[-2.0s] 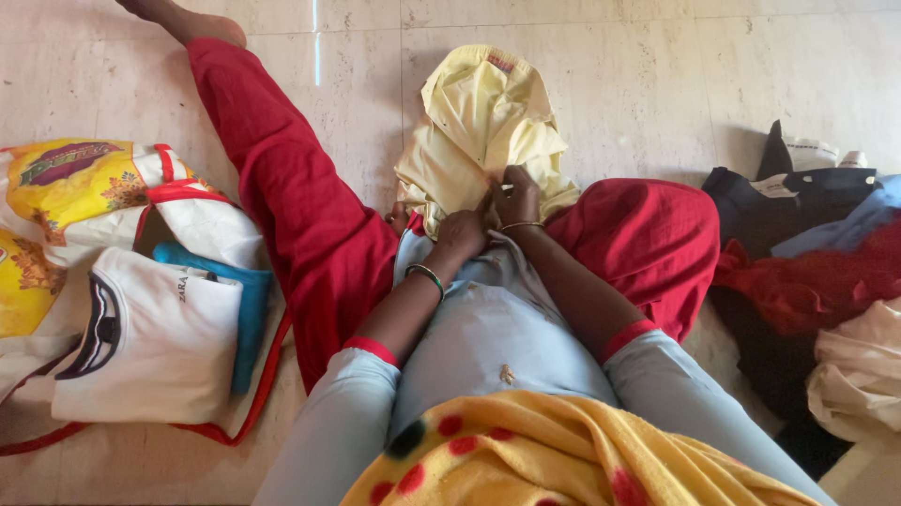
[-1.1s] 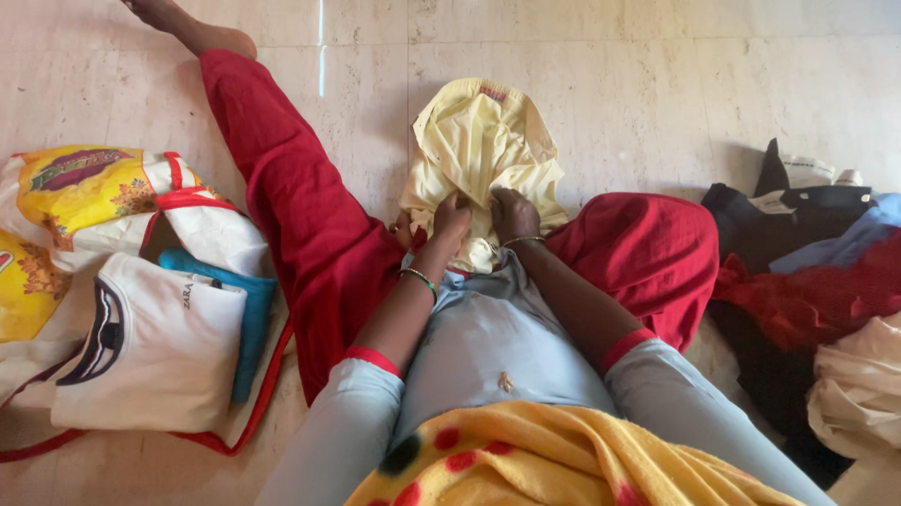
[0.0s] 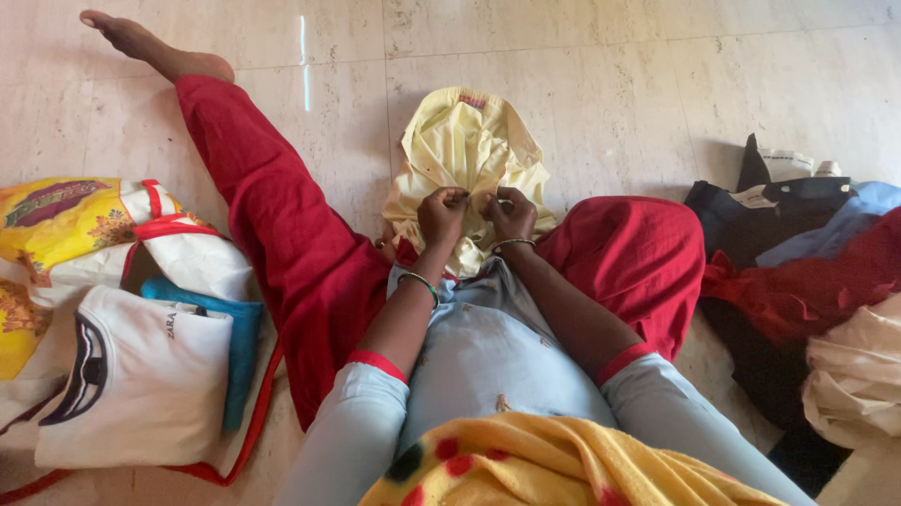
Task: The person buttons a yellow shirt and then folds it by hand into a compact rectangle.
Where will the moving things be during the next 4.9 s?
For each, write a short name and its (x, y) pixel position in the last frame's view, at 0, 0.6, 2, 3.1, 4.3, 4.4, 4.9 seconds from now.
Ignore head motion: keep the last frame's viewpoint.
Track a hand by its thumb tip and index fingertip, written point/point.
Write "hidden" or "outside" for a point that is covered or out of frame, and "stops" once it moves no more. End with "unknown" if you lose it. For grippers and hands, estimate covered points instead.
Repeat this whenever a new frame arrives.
left hand: (465, 197)/(461, 193) (464, 189)/(461, 187) (466, 196)/(464, 193) (467, 210)/(465, 204) (459, 214)/(456, 207) (460, 213)/(456, 207) (485, 225)/(471, 205)
right hand: (489, 197)/(494, 195) (493, 184)/(497, 190) (486, 196)/(483, 195) (482, 217)/(471, 207) (473, 216)/(471, 213) (473, 216)/(474, 212) (484, 200)/(499, 181)

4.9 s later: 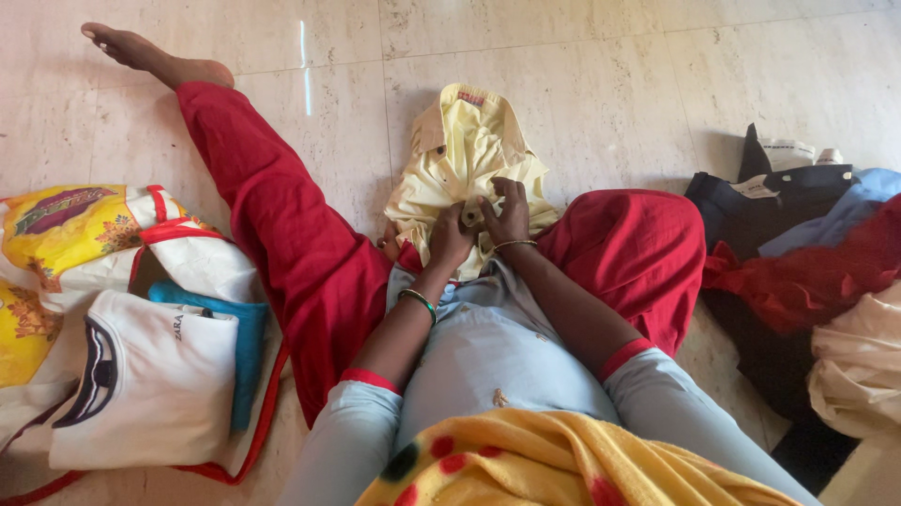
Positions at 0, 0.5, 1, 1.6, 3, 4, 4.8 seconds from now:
pale yellow button-up shirt: (469, 174) (467, 167) (468, 173) (460, 186) (458, 199) stops
left hand: (483, 223)/(468, 204) (486, 229)/(474, 191) (480, 238)/(469, 236) (464, 214)/(458, 191) (434, 203)/(428, 199) (477, 171)/(473, 169) (464, 211)/(461, 210)
right hand: (481, 198)/(495, 178) (482, 198)/(493, 169) (475, 212)/(470, 171) (464, 219)/(484, 165) (493, 200)/(495, 200) (484, 174)/(490, 173) (467, 215)/(473, 210)

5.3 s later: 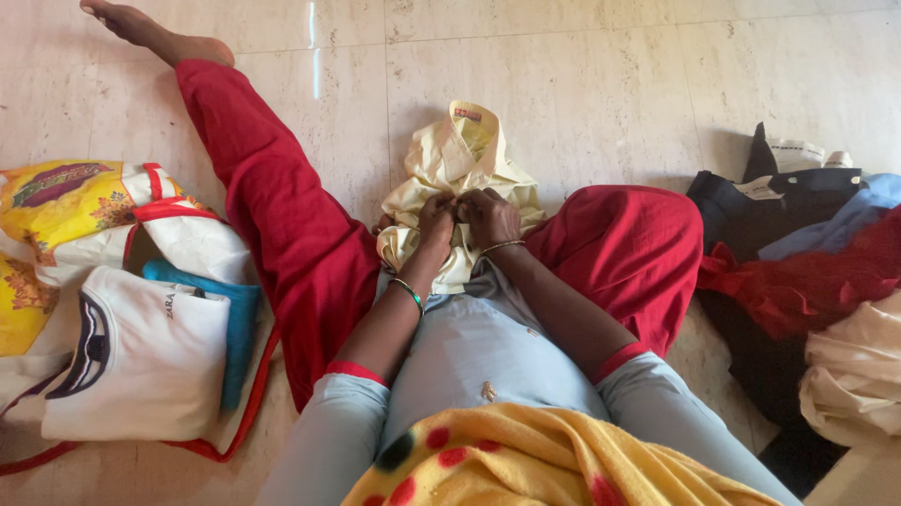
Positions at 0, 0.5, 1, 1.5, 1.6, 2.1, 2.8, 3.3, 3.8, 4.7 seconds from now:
pale yellow button-up shirt: (459, 187) (440, 189) (438, 192) (440, 193) (440, 195) (443, 187) (444, 199) (428, 214) (430, 224) (447, 227)
left hand: (455, 202)/(452, 193) (490, 230)/(479, 196) (488, 236)/(480, 207) (488, 236)/(481, 217) (487, 239)/(480, 213) (491, 235)/(467, 200) (493, 243)/(470, 245) (479, 271)/(478, 263) (458, 195)/(461, 180) (452, 196)/(450, 188)
right hand: (465, 205)/(465, 200) (488, 170)/(491, 157) (465, 176)/(476, 168) (464, 177)/(477, 174) (468, 165)/(479, 158) (483, 130)/(490, 114) (502, 177)/(506, 174) (469, 198)/(483, 200) (472, 210)/(480, 207) (460, 203)/(467, 203)

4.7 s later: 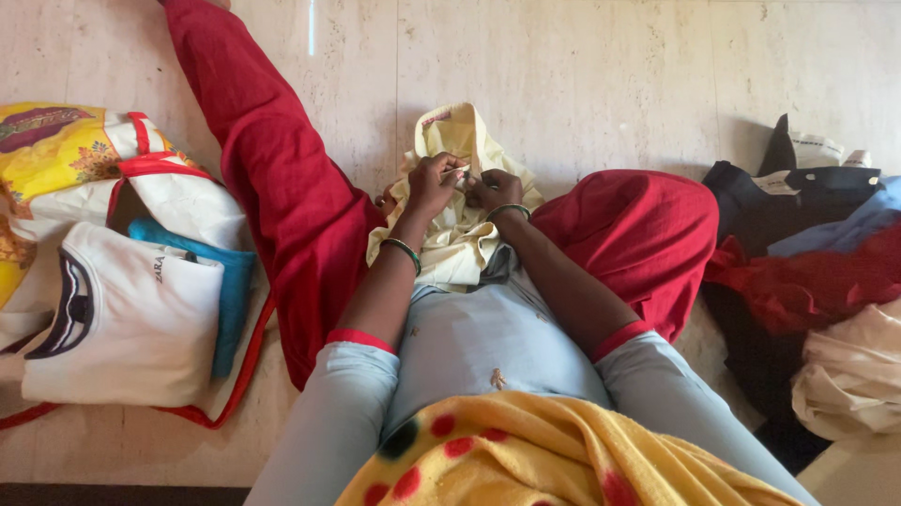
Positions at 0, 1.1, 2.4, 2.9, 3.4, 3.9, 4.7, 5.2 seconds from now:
pale yellow button-up shirt: (453, 204) (452, 207) (456, 206) (457, 207) (460, 206) (478, 175) (455, 132) (468, 123)
left hand: (462, 172)/(460, 163) (460, 182)/(455, 176) (456, 189)/(450, 181) (466, 185)/(458, 177) (470, 186)/(461, 169) (523, 259)/(495, 219) (461, 171)/(461, 145) (395, 164)/(384, 124)
right hand: (469, 180)/(475, 181) (470, 184)/(468, 185) (472, 190)/(475, 186) (469, 188)/(476, 183) (476, 187)/(479, 182) (562, 141)/(585, 129) (518, 166)/(546, 124) (583, 115)/(588, 109)

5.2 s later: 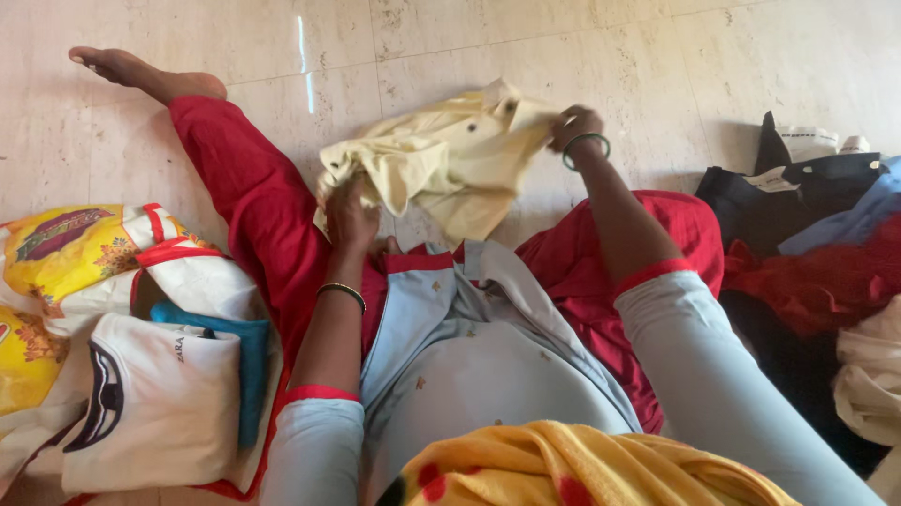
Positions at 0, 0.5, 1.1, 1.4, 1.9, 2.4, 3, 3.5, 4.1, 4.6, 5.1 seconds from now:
pale yellow button-up shirt: (443, 155) (517, 134) (494, 133) (498, 130) (491, 133) (465, 78) (458, 64) (460, 79) (466, 91) stops
left hand: (379, 205)/(362, 170) (472, 225)/(483, 194) (353, 191)/(346, 189) (336, 177)/(330, 179) (447, 191)/(420, 158) (407, 133)/(385, 103) (338, 112)/(328, 105) (308, 162)/(316, 163) (346, 203)/(325, 187) (358, 194)/(326, 173) (337, 162)/(343, 165)
right hand: (554, 127)/(559, 120) (595, 150)/(660, 142) (681, 135)/(688, 115) (721, 131)/(748, 111) (550, 198)/(538, 154) (540, 121)/(521, 81) (538, 105)/(528, 67) (663, 113)/(647, 96) (551, 169)/(565, 123) (586, 178)/(591, 127) (582, 178)/(592, 125)

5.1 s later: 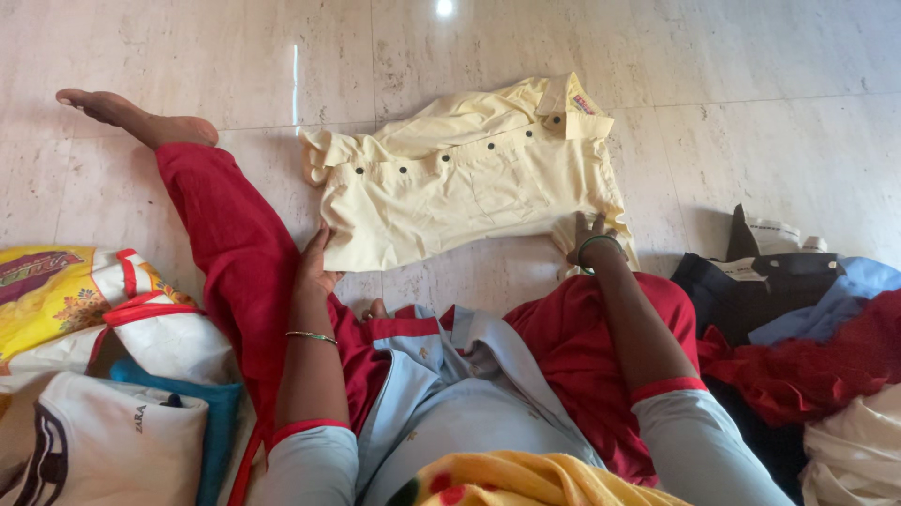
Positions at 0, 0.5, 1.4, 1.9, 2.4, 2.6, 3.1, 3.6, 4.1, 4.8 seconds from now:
pale yellow button-up shirt: (465, 176) (467, 172) (464, 178) (461, 175) (459, 191) (459, 193) (459, 194) (460, 191) (464, 192) (456, 189)
left hand: (326, 228)/(331, 228) (325, 223)/(326, 225) (314, 210)/(314, 194) (299, 220)/(299, 206) (307, 226)/(304, 222) (294, 225)/(300, 226) (325, 250)/(291, 229) (328, 227)/(300, 205) (317, 147)/(301, 154) (292, 180)/(292, 175)
right hand: (568, 262)/(580, 211) (573, 262)/(583, 211) (490, 286)/(475, 262) (507, 253)/(515, 233) (509, 239)/(524, 229) (518, 223)/(530, 222) (503, 247)/(516, 206) (521, 223)/(536, 198) (499, 235)/(523, 194) (495, 231)/(519, 191)

